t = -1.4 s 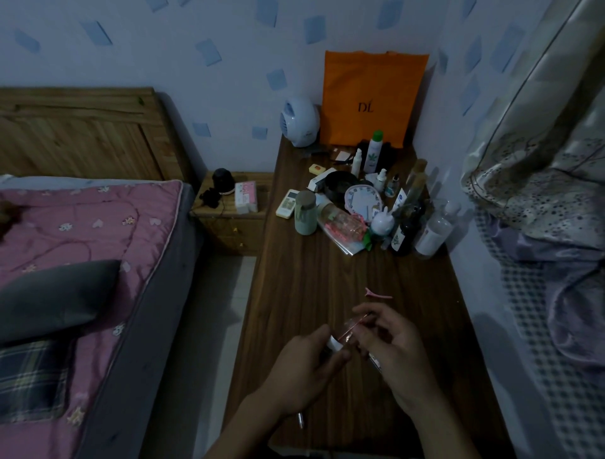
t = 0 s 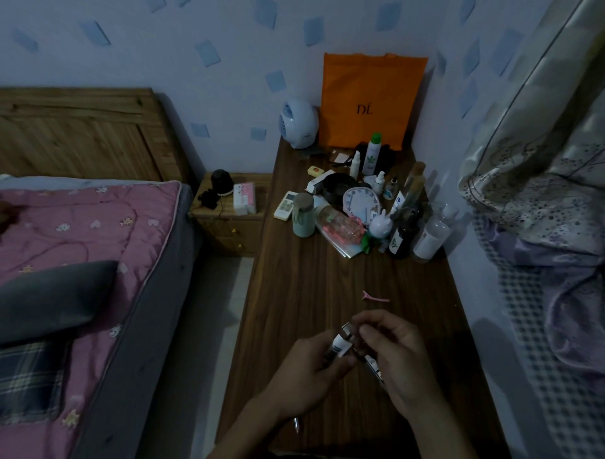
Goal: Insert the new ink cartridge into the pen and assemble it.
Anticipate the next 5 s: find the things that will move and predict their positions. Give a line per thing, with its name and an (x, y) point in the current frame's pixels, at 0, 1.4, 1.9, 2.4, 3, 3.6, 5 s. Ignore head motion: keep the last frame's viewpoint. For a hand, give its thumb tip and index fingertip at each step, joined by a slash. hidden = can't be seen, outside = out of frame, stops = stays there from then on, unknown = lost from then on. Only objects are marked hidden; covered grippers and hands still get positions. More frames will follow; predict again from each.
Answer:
long white and red pen refill box: (337, 347) (336, 351) (317, 391) (315, 386) (319, 401) (329, 408) (331, 398)
left hand: (356, 357)/(356, 356) (346, 350)/(350, 364) (342, 344)/(343, 363) (336, 344)/(336, 352) (325, 353)/(328, 359) (306, 367)/(309, 371) (255, 378)/(260, 382)
right hand: (358, 328)/(351, 322) (344, 338)/(347, 313) (340, 344)/(342, 321) (338, 345)/(337, 331) (331, 351)/(324, 342) (329, 362)/(324, 359) (331, 374)/(329, 372)

